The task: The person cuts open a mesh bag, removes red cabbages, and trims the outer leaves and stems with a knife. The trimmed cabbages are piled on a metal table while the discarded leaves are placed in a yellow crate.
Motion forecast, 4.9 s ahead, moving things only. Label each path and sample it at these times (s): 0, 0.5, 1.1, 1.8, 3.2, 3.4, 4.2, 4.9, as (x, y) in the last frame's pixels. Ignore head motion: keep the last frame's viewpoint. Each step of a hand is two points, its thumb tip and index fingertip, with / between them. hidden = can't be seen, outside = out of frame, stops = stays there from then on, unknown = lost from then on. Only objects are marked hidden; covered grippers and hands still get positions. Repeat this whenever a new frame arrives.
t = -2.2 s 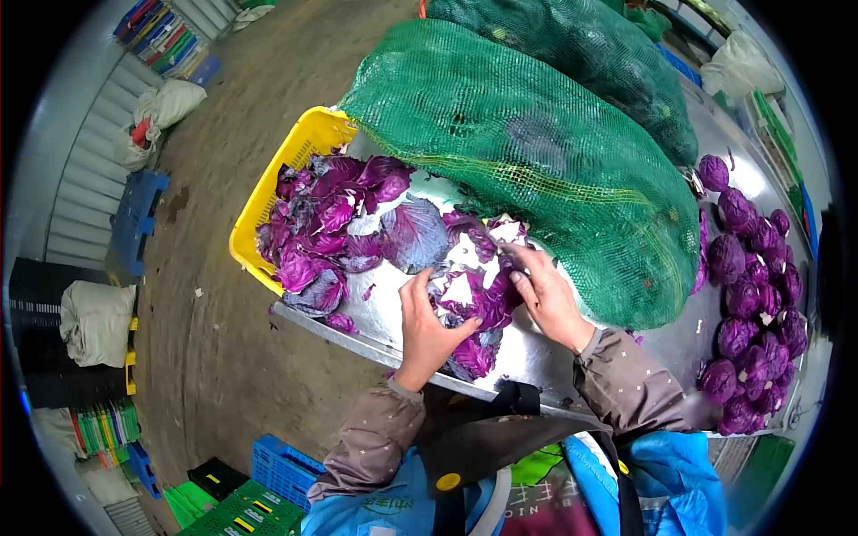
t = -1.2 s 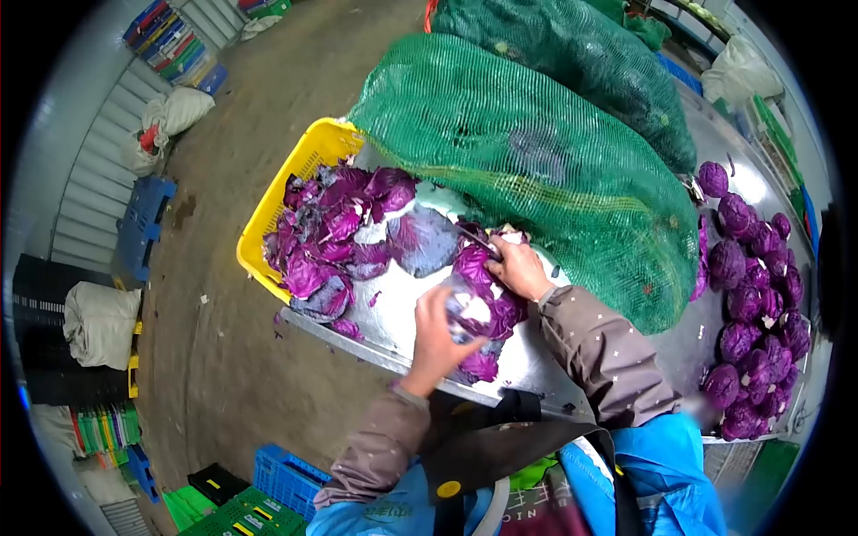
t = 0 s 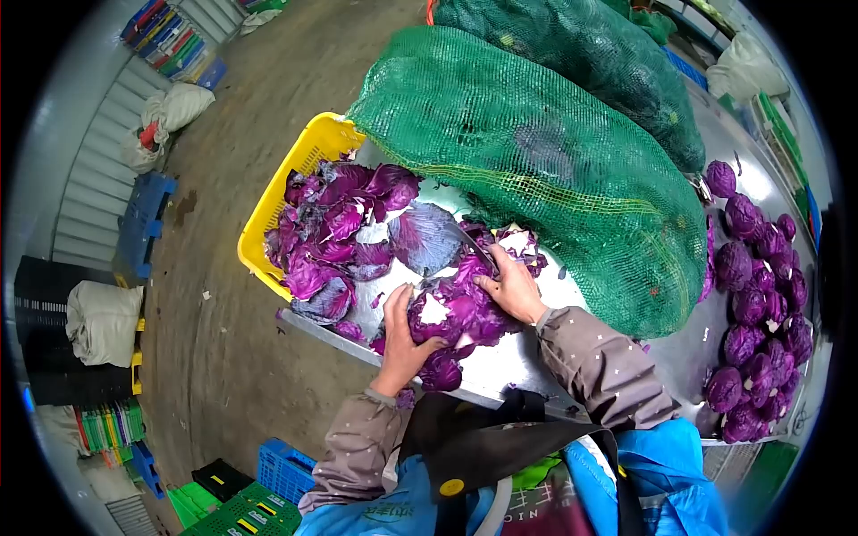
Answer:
curved knife with wooden handle: (483, 253) (505, 276) (462, 273) (483, 280) (504, 243) (557, 253) (694, 305) (709, 397)
red cabbage: (434, 316) (452, 318) (453, 304) (441, 320) (449, 309) (443, 315) (518, 326) (718, 341)
left hand: (452, 339)/(409, 286) (471, 335)/(425, 287) (479, 320)/(430, 286) (462, 335)/(417, 296) (402, 326)/(432, 293) (392, 317)/(433, 293) (533, 361)/(533, 296) (684, 391)/(700, 352)
right hand: (479, 276)/(487, 248) (506, 300)/(502, 270) (475, 286)/(466, 265) (471, 319)/(481, 279) (475, 287)/(486, 244) (518, 270)/(526, 244) (660, 316)/(658, 309) (709, 388)/(697, 383)

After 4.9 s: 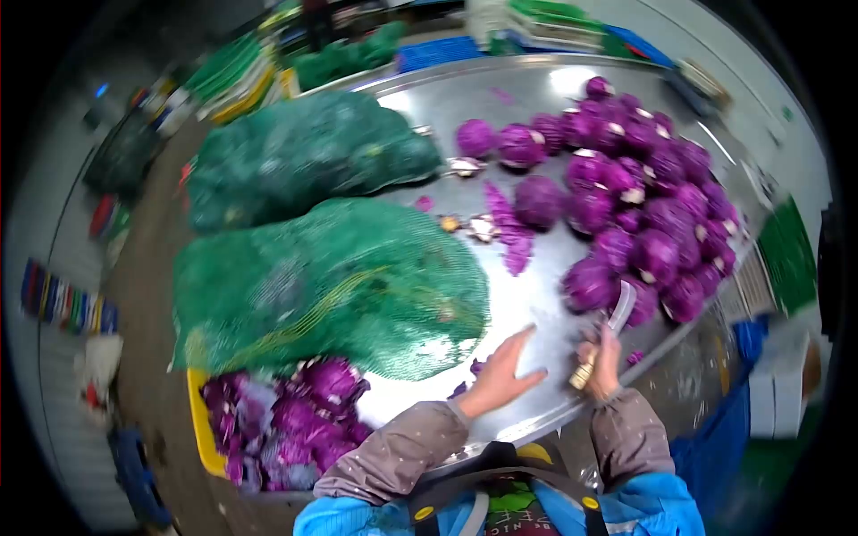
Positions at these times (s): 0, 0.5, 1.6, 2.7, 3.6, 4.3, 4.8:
curved knife with wooden handle: (610, 328) (434, 235) (96, 80) hidden (245, 149) (286, 134) (335, 144)
green mesh bag: (328, 288) (283, 310) (193, 252) (357, 61) (371, 72) stops
green mesh bag of cabbages: (308, 154) (308, 154) (308, 154) (308, 154) (308, 154) (282, 168) (281, 206)
left hand: (538, 374)/(530, 327) (329, 418)/(315, 403) unknown
right hand: (600, 324)/(587, 327) (419, 248)/(429, 236) (96, 148)/(117, 131) outside (262, 146)/(256, 143) (298, 127)/(296, 126) (347, 130)/(340, 131)

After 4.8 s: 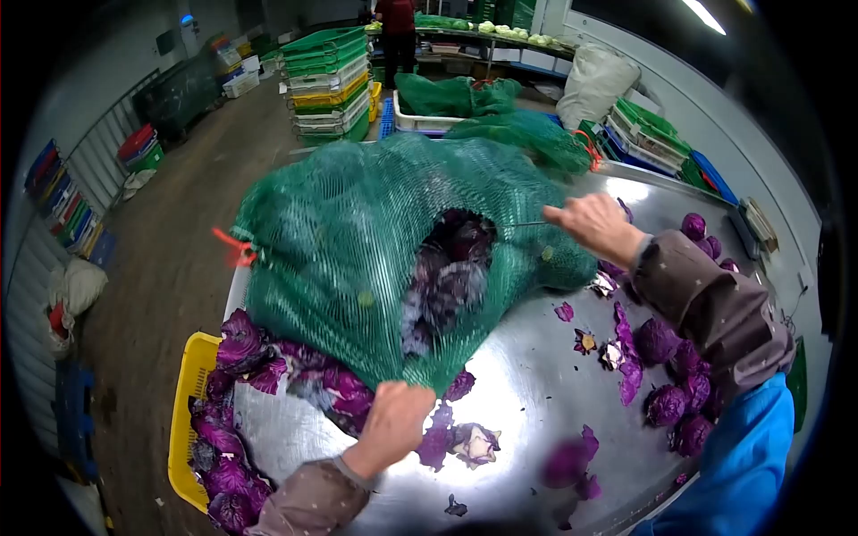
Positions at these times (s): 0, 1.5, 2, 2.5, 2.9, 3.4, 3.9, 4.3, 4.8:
curved knife with wooden handle: (539, 222) (333, 412) (302, 423) (580, 307) (635, 292) (487, 337) (498, 420) (451, 531) (437, 524)
green mesh bag of cabbages: (409, 255) (392, 291) (398, 288) (398, 303) (409, 298) (397, 294) stops
red cabbage: hidden (435, 389) (435, 389) (435, 389) (435, 389) (437, 385) (440, 431) (398, 533) (378, 531)
left hand: (427, 407)/(426, 408) (405, 476)/(403, 453) (403, 470)/(397, 457) (396, 472)/(393, 469) (398, 467)/(394, 464) (417, 412)/(399, 401) (421, 477)/(394, 437) outside/(366, 523) outside/(344, 520)
right hand: (563, 216)/(551, 212) (308, 415)/(318, 414) (266, 432)/(272, 429) (582, 317)/(579, 311) (640, 307)/(634, 295) (493, 368)/(501, 365) (482, 466)/(480, 428) outside/(445, 520) (448, 534)/(443, 523)

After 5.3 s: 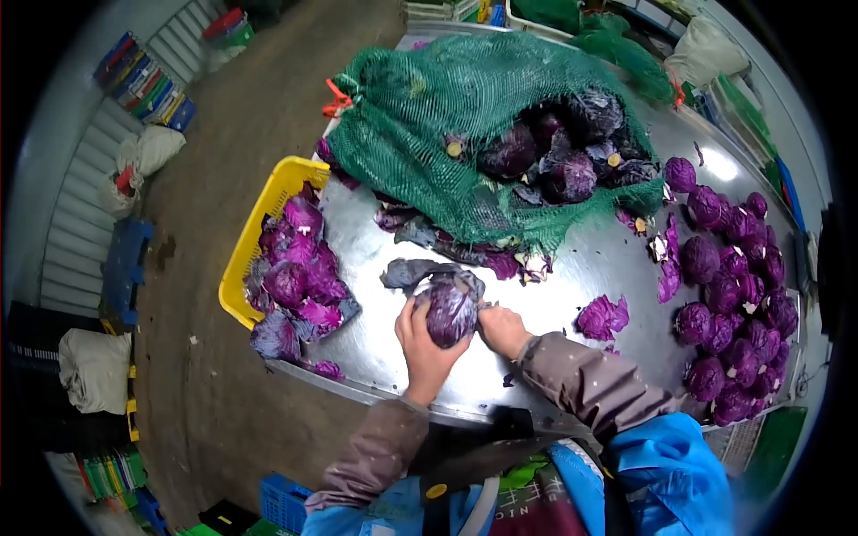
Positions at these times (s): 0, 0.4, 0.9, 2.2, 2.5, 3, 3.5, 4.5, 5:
curved knife with wooden handle: (480, 307) (448, 336) hidden (441, 285) (445, 290) (398, 295) (420, 288) (431, 292) (407, 313)
red cabbage: (448, 308) (397, 344) (373, 340) (393, 338) (395, 339) (405, 328) (395, 335) (404, 343) (393, 337)
cabbage stem end with outer leaves: hidden (419, 315) (317, 252) hidden hidden hidden hidden hidden hidden
left hand: (461, 331)/(419, 300) (414, 362)/(367, 327) (384, 355)/(343, 325) (406, 364)/(366, 320) (412, 353)/(363, 320) (424, 341)/(376, 311) (413, 359)/(365, 320) (417, 366)/(377, 323) (419, 348)/(365, 314)
right hand: (483, 319)/(478, 305) (451, 344)/(459, 339) (333, 252)/(344, 244) (438, 305)/(446, 303) (455, 317)/(455, 300) (412, 308)/(392, 289) (425, 307)/(433, 305) (425, 297)/(435, 290) (422, 325)/(425, 313)

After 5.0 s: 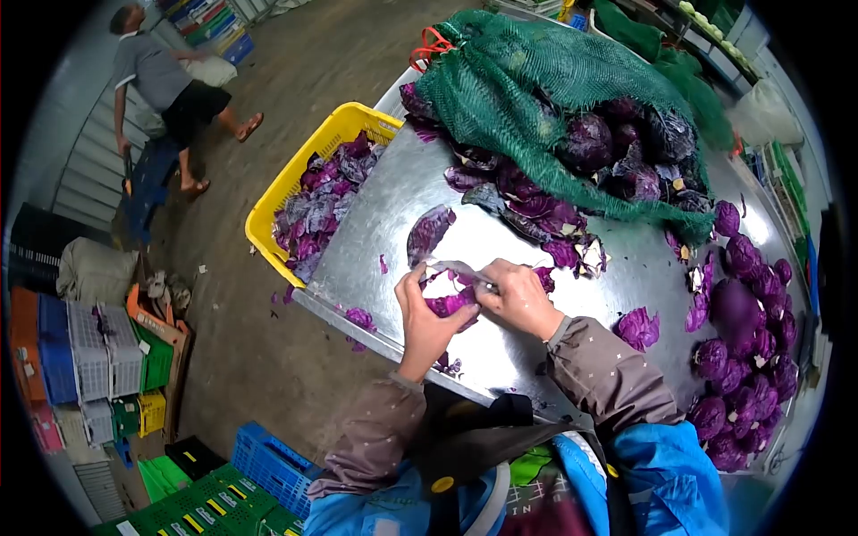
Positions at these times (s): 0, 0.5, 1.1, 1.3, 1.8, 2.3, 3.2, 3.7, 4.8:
curved knife with wooden handle: (469, 273) (488, 257) (467, 254) (494, 247) (487, 269) (473, 266) (457, 287) (444, 273) (465, 253)
red cabbage: (448, 295) (447, 295) (456, 299) (452, 311) (454, 298) (466, 303) (449, 301) (450, 301) (433, 317)
left hand: (473, 313)/(425, 265) (466, 313)/(422, 267) (474, 319)/(442, 271) (466, 331)/(427, 286) (468, 322)/(430, 270) (490, 309)/(454, 261) (466, 320)/(418, 276) (467, 326)/(419, 272) (448, 333)/(408, 286)
right hand: (483, 289)/(487, 278) (494, 277)/(502, 268) (481, 256)/(475, 247) (500, 266)/(503, 252) (482, 297)/(484, 282) (495, 283)/(479, 254) (490, 303)/(467, 278) (462, 277)/(466, 262) (460, 280)/(467, 267)

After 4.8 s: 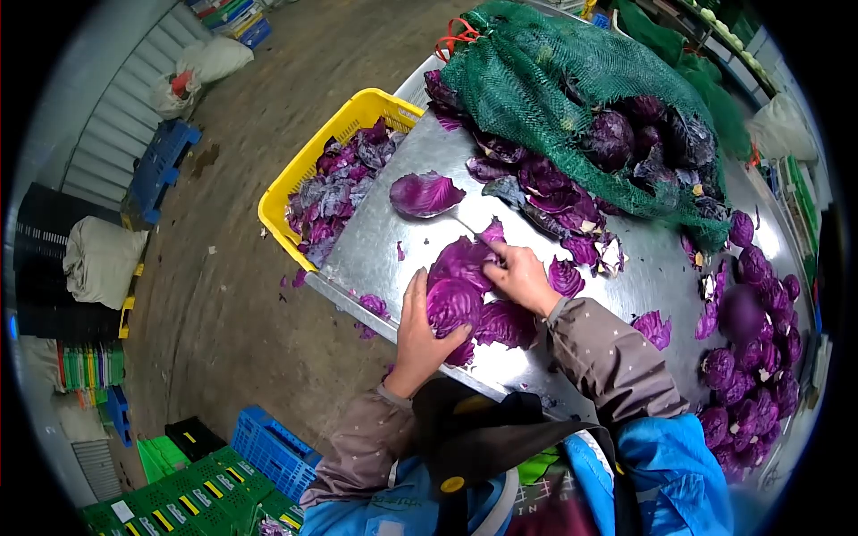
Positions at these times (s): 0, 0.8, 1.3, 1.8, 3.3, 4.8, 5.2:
curved knife with wooden handle: (485, 244) (508, 241) (639, 287) (694, 414) (676, 233) (589, 269) (568, 259)
red cabbage: (453, 307) (433, 289) (517, 337) (705, 386) (728, 332) stops
red cabbage: (654, 180) (654, 180) hidden hidden (639, 230) (540, 285) (544, 278)
left hand: (465, 325)/(427, 274) (401, 284)/(454, 270) (537, 307)/(573, 282) (654, 388)/(668, 347) (642, 269)/(634, 193) (553, 305)/(520, 256) (563, 302)/(534, 257)
right hand: (479, 271)/(486, 258) (499, 287)/(507, 241) (613, 318)/(620, 307) (720, 409)/(703, 390) (651, 266)/(665, 221) (591, 304)/(592, 274) (575, 287)/(571, 255)

